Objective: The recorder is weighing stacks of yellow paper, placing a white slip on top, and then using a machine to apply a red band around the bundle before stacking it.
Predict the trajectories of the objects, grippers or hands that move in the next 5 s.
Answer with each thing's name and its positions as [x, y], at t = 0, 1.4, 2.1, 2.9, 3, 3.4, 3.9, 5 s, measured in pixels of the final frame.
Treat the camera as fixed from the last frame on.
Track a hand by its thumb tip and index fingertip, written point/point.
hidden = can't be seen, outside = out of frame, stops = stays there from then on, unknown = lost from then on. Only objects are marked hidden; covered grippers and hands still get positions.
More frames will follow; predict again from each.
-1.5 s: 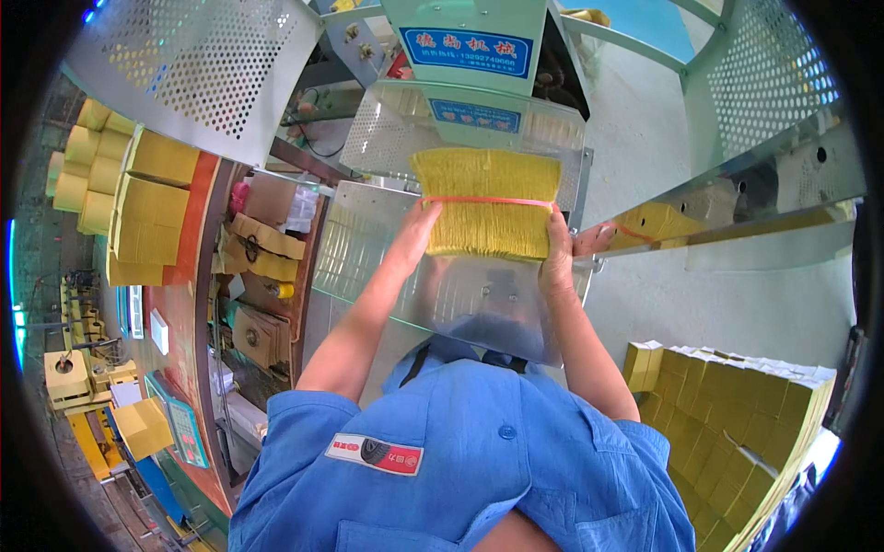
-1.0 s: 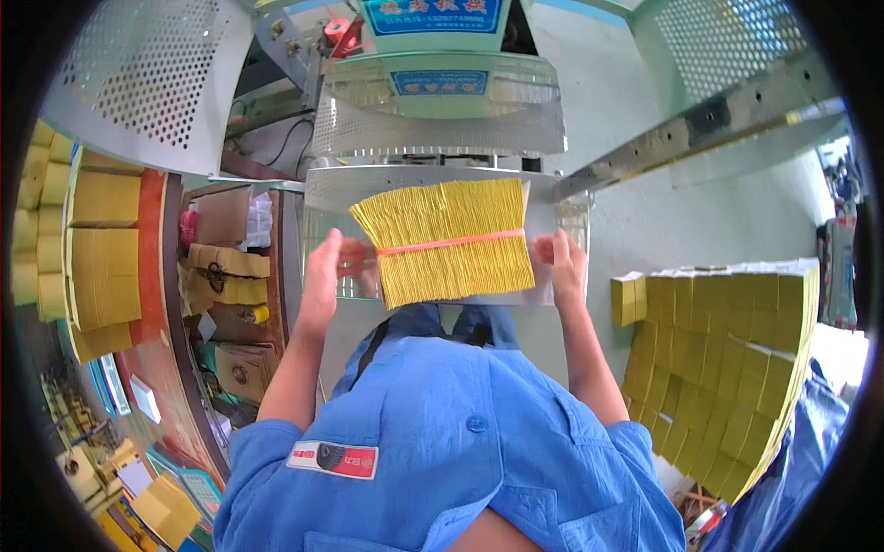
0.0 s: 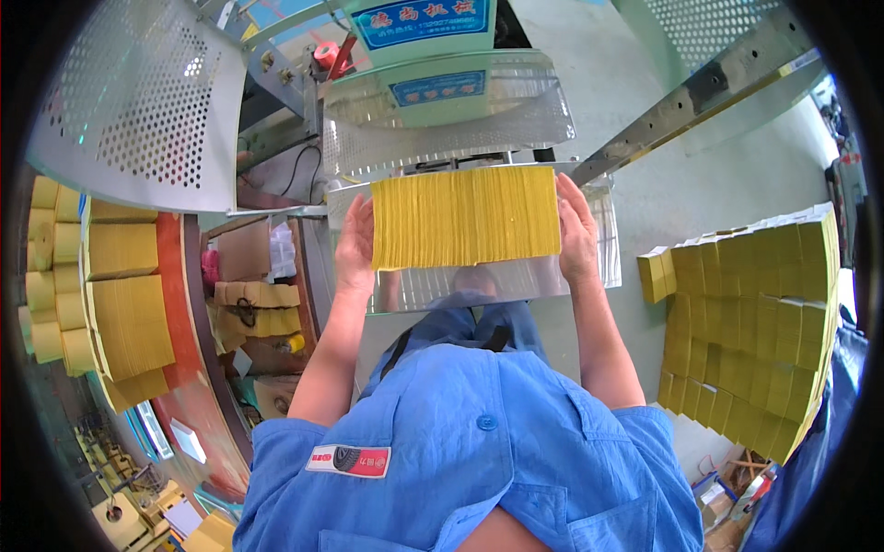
banded yellow paper bundle: [466, 217] [678, 373] [659, 342] [654, 315] [655, 315] [651, 313] [651, 314] [655, 305]
left hand: [348, 213]/[368, 193] [708, 362]/[706, 327] [672, 322]/[666, 321] [659, 310]/[659, 294] [658, 310]/[659, 298] [660, 299]/[664, 288] [658, 298]/[663, 288] [617, 325]/[618, 315]
right hand: [562, 202]/[557, 178] [673, 395]/[666, 384] [669, 364]/[653, 358] [658, 328]/[653, 334] [657, 329]/[654, 335] [653, 328]/[652, 332] [654, 328]/[656, 331] [647, 363]/[650, 357]

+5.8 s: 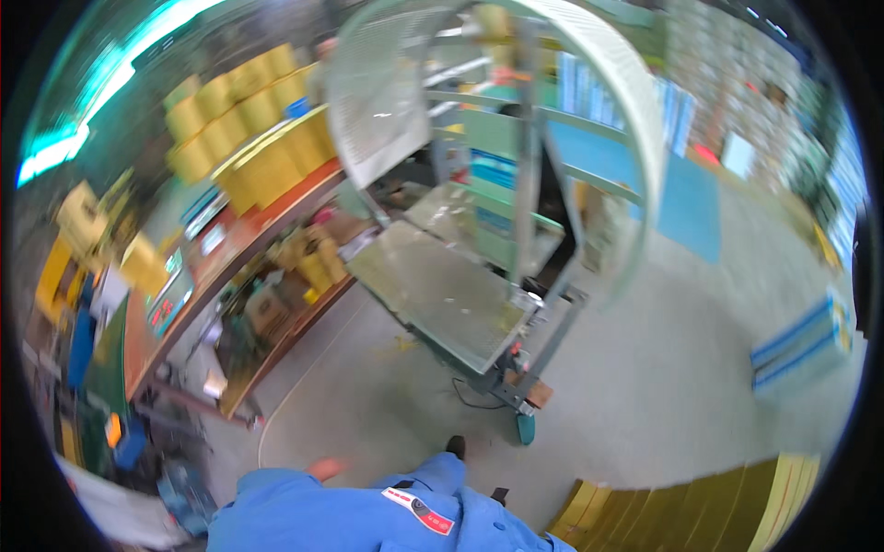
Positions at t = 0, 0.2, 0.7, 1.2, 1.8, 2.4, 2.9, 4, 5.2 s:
left hand: [347, 471]/[349, 464] [321, 518]/[321, 519] [282, 472]/[285, 474] [251, 335]/[256, 338] [223, 231]/[217, 235] [228, 235]/[221, 236] [222, 237]/[220, 240] [220, 235]/[218, 243] [211, 245]/[209, 243]
right hand: [503, 479]/[506, 470] [484, 448]/[485, 442] [387, 418]/[391, 418] [332, 325]/[336, 330] [232, 239]/[230, 244] [238, 233]/[237, 236] [232, 233]/[231, 236] [228, 241]/[222, 238] [216, 238]/[221, 237]

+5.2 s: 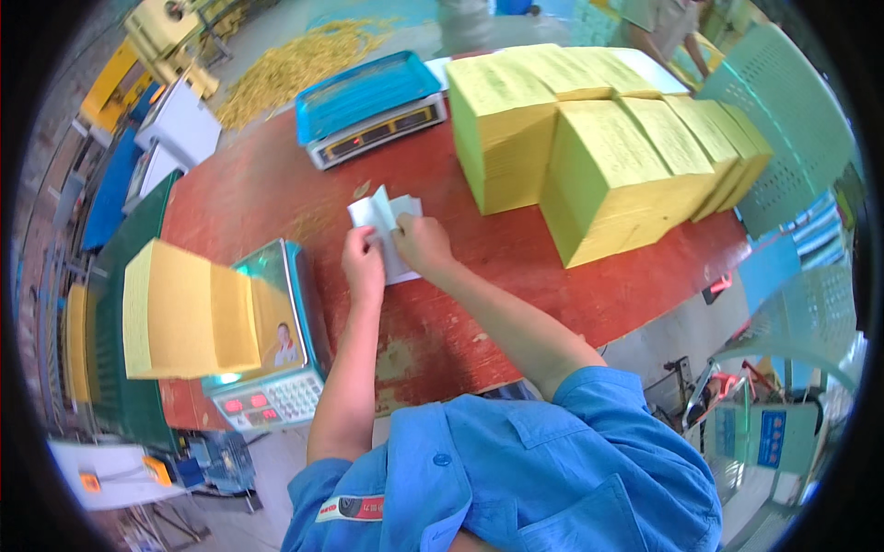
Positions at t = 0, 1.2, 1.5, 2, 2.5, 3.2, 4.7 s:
yellow paper stack: [604, 182] [604, 182] [604, 182] [604, 182] [604, 182] [604, 182] [588, 324]
white paper slip: [366, 217] [567, 135] [578, 108] [569, 131] [567, 132] [578, 135] [582, 286]
white paper slip: [388, 213] [579, 314] [579, 316] [580, 317] [580, 315] [580, 316] [563, 376]
left hand: [376, 240]/[369, 227] [551, 128]/[525, 103] [568, 99]/[550, 80] [558, 127]/[531, 97] [550, 131]/[528, 94] [556, 113]/[546, 98] [599, 269]/[604, 228]
right hand: [395, 230]/[405, 228] [602, 308]/[605, 306] [601, 309]/[605, 307] [601, 309]/[605, 307] [602, 309]/[606, 308] [603, 310]/[606, 308] [576, 385]/[577, 377]

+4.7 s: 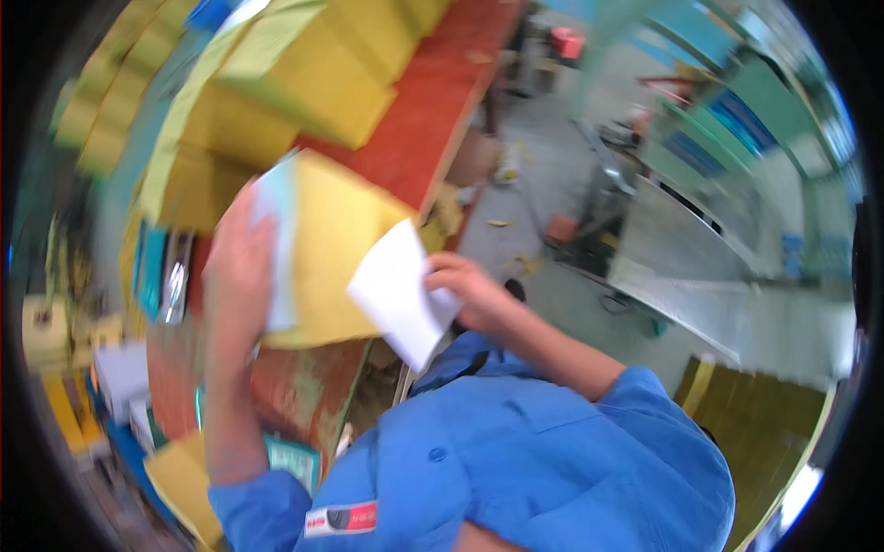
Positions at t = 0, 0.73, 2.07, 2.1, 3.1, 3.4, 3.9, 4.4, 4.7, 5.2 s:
yellow paper stack: [338, 251] [690, 289] [698, 284] [699, 284] [705, 288] [705, 285] [703, 286] [706, 286] [723, 261] [733, 235]
white paper slip: [279, 246] [651, 276] hidden hidden hidden hidden hidden hidden hidden hidden
white paper slip: [403, 293] [724, 329] hidden hidden hidden hidden hidden hidden hidden hidden
left hand: [261, 229]/[250, 191] [670, 262]/[654, 236] [687, 248]/[681, 251] [689, 249]/[683, 251] [681, 230]/[674, 225] [676, 235]/[670, 238] [676, 248]/[671, 252] unknown
right hand: [425, 287]/[420, 279] [736, 328]/[730, 316] [727, 309]/[727, 290] [728, 309]/[727, 289] [748, 303]/[734, 296] [751, 303]/[740, 292] [750, 304]/[736, 295] [743, 304]/[735, 291] [760, 282]/[751, 267] [765, 262]/[756, 247]

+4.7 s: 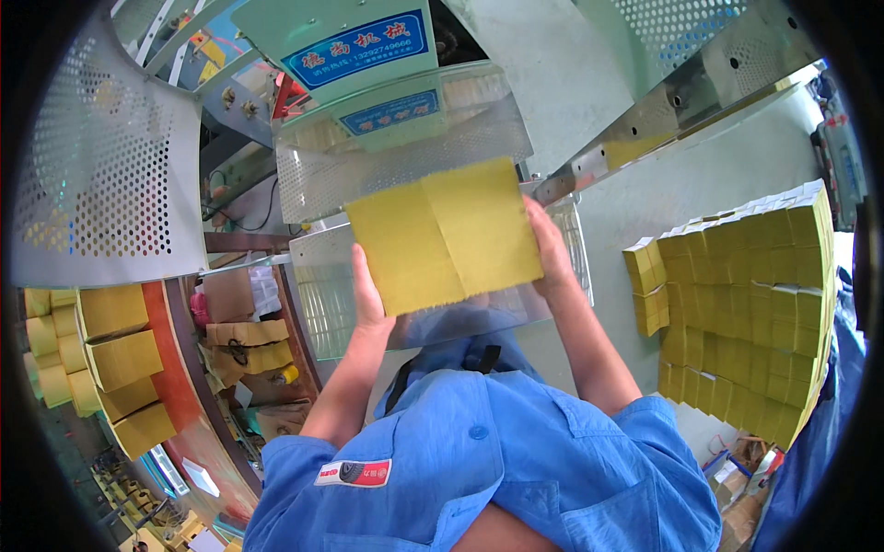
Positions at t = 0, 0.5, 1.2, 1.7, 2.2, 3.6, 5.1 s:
yellow paper stack: [443, 235] [450, 185] [452, 180] [449, 179] [458, 177] [448, 236] [658, 405]
left hand: [354, 247]/[383, 229] [368, 185]/[391, 179] [379, 196]/[385, 175] [383, 194]/[396, 177] [396, 184]/[410, 174] [352, 236]/[389, 228] [696, 378]/[687, 383]
right hand: [529, 209]/[511, 194] [532, 168]/[514, 155] [528, 165]/[508, 150] [530, 165]/[512, 149] [527, 164]/[512, 153] [537, 208]/[532, 187] [683, 439]/[677, 427]

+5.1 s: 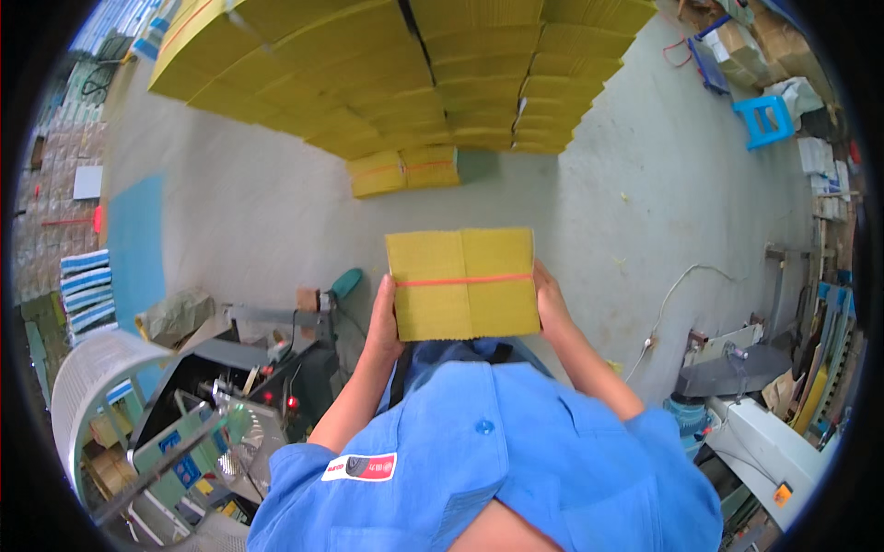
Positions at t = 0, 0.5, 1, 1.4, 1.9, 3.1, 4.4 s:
yellow paper stack: [463, 283] [534, 215] [510, 201] [483, 183] [485, 177] hidden hidden
white paper slip: hidden [503, 206] [469, 184] [452, 175] [455, 173] hidden hidden
left hand: [385, 275]/[411, 267] [523, 217]/[478, 173] [485, 185]/[475, 180] [475, 174]/[459, 167] [464, 203]/[458, 210] [510, 387]/[509, 382] outside
right hand: [531, 260]/[516, 254] [561, 209]/[548, 209] [542, 187]/[532, 194] [512, 164]/[509, 168] [511, 184]/[510, 190] [463, 267]/[456, 261] [381, 525]/[384, 522]

